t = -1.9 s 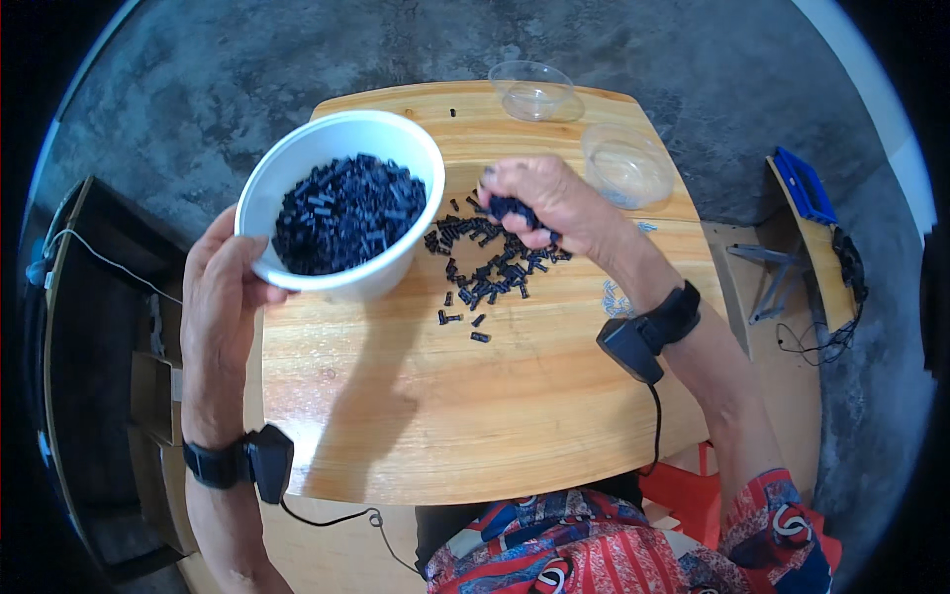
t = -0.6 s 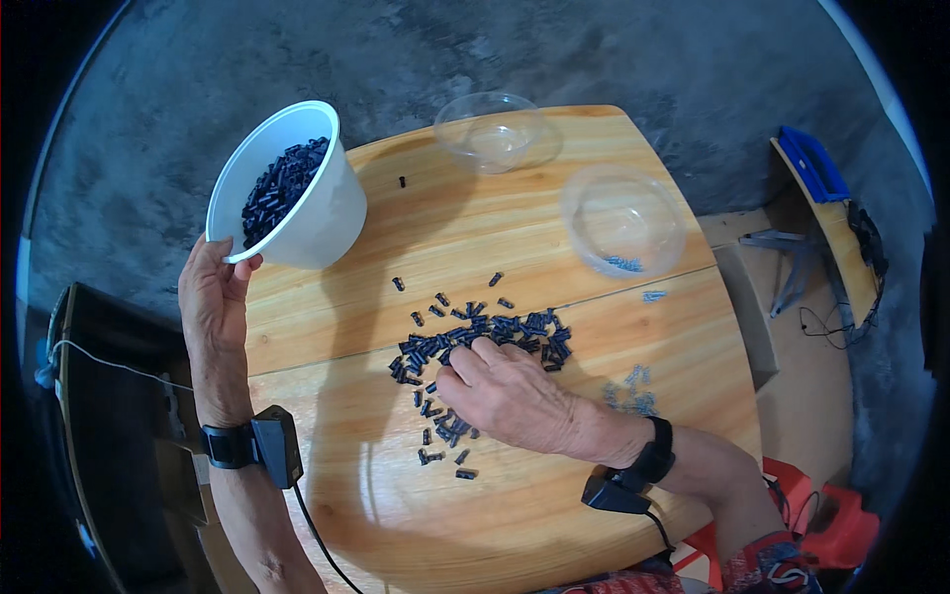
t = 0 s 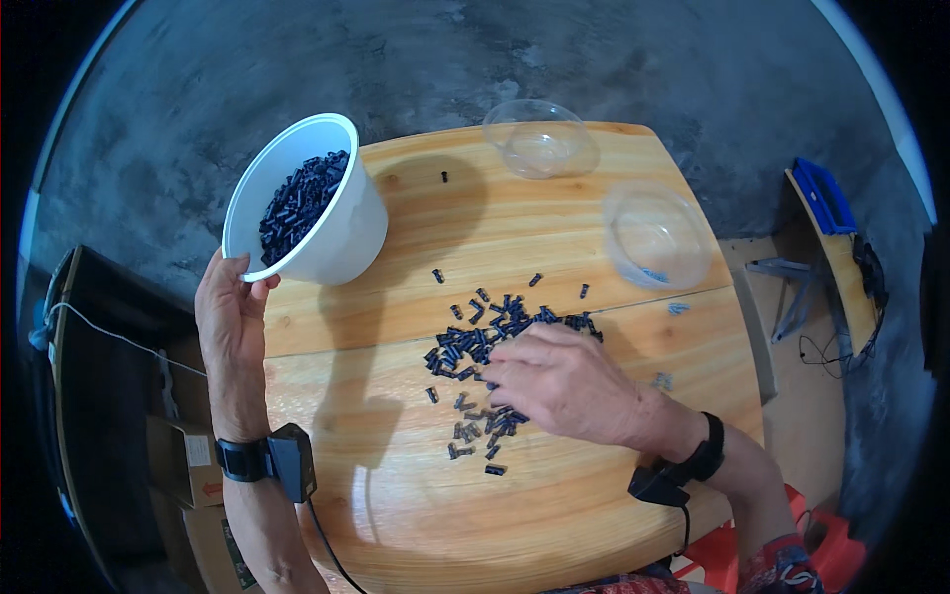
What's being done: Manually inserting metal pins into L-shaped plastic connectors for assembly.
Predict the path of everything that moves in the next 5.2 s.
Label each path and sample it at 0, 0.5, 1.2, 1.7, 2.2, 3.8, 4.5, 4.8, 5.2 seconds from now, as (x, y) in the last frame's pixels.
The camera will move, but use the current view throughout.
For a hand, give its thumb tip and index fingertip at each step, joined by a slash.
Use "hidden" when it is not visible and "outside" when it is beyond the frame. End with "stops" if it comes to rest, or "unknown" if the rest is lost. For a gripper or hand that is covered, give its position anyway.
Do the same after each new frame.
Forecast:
white plastic tub of black connectors: (307, 202) (319, 222) (326, 215) (388, 200) (442, 190) stops
pile of black plastic connectors: (493, 353) (529, 365) (529, 365) (526, 372) (516, 363) (521, 360) stops
black plastic connector sleeve: hidden hidden hidden hidden hidden hidden (571, 373) (594, 398) (580, 457)
left hand: (240, 249)/(251, 233) (257, 256)/(266, 233) (272, 238)/(279, 219) (328, 217)/(337, 192) (382, 202)/(389, 182) (505, 418)/(463, 344) (447, 405)/(445, 372) (477, 437)/(489, 424) (502, 423)/(520, 413)
right hand: (498, 399)/(504, 385) (542, 278)/(544, 271) (449, 187)/(452, 182) (473, 342)/(454, 314) (538, 334)/(529, 289) (602, 353)/(589, 323) (578, 378)/(583, 370) (598, 405)/(598, 398) (586, 459)/(576, 454)

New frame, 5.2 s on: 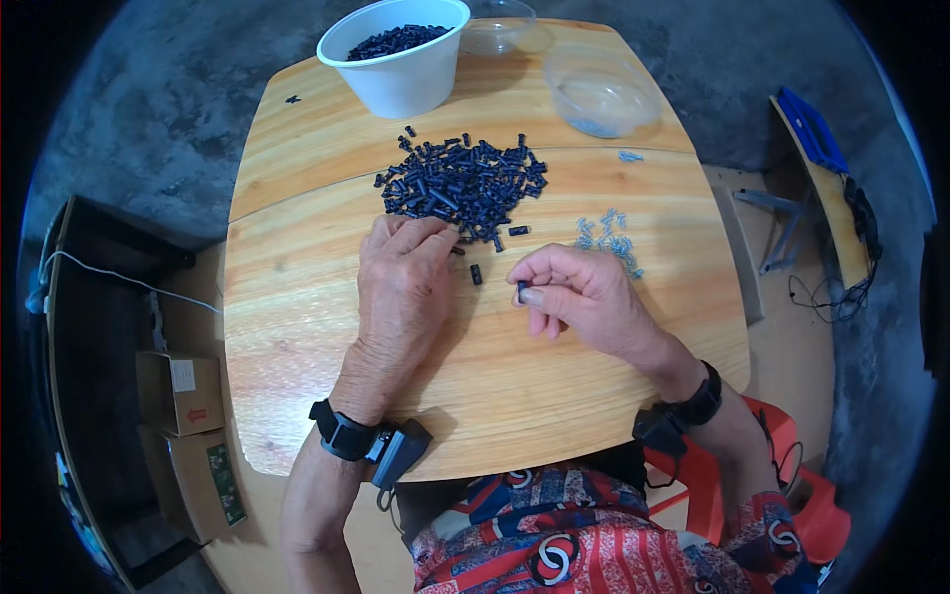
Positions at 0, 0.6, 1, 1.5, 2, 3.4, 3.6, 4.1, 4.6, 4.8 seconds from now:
black plastic connector sleeve: (522, 291) (517, 304) (514, 307) (519, 309) (517, 318) (513, 348) (518, 332) (520, 328) (522, 317) (519, 316)
small metal pin: hidden hidden hidden hidden hidden hidden hidden (592, 222) (561, 276) (556, 264)
left hand: (440, 252)/(456, 236) (515, 316)/(517, 292) (514, 321)/(517, 297) (514, 324)/(516, 302) (519, 333)/(520, 315) (506, 348)/(512, 340) (506, 333)/(512, 326) (509, 329)/(515, 322) (510, 316)/(517, 312) (507, 315)/(515, 310)
right hand: (529, 294)/(519, 288) (527, 301)/(512, 270) (536, 303)/(514, 278) (534, 318)/(520, 292) (530, 318)/(523, 304) (611, 216)/(610, 209) (619, 203)/(617, 204) (602, 217)/(603, 214) (570, 265)/(556, 263) (564, 260)/(537, 256)

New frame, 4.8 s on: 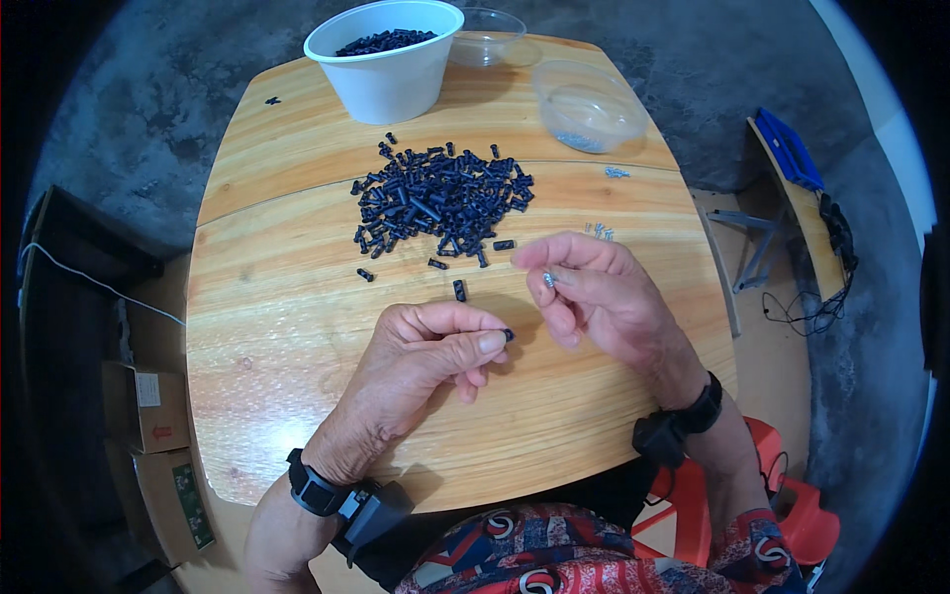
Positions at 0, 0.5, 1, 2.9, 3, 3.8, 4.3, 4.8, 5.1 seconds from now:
black plastic connector sleeve: (508, 336) (502, 325) (517, 323) (500, 323) (497, 322) (540, 383) (536, 381) (493, 319) (491, 313)
small metal pin: (549, 279) (541, 291) (522, 317) hidden hidden hidden hidden hidden hidden
black plastic connector plug: (481, 258) (481, 258) (481, 258) (481, 258) (481, 258) (481, 258) (482, 256) (505, 296) (501, 303)
left hand: (495, 335)/(503, 330) (487, 326)/(499, 322) (498, 328)/(511, 318) (494, 326)/(508, 323) (492, 324)/(506, 321) (531, 382)/(538, 380) (528, 384)/(534, 382) (484, 323)/(496, 318) (480, 320)/(490, 310)
right hand: (558, 276)/(528, 272) (546, 280)/(525, 287) (527, 316)/(520, 310) (531, 333)/(521, 326) (528, 331)/(519, 325) (515, 260)/(507, 248) (491, 265)/(503, 255) (517, 288)/(520, 280) (519, 299)/(512, 289)

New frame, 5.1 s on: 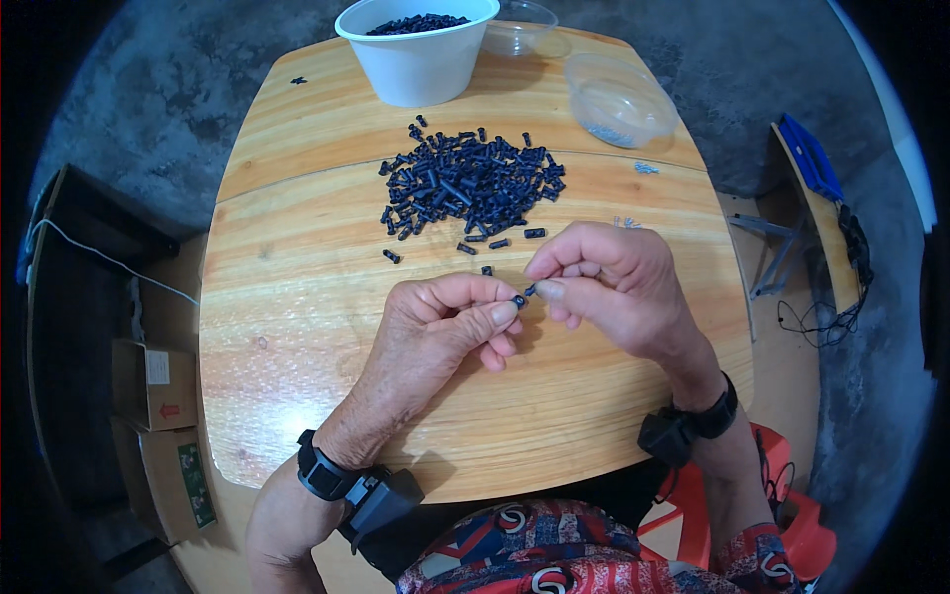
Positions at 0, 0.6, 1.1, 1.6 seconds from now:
right hand: (548, 288)/(541, 277) (544, 297)/(540, 292) (520, 291)/(514, 289) (521, 274)/(514, 279)

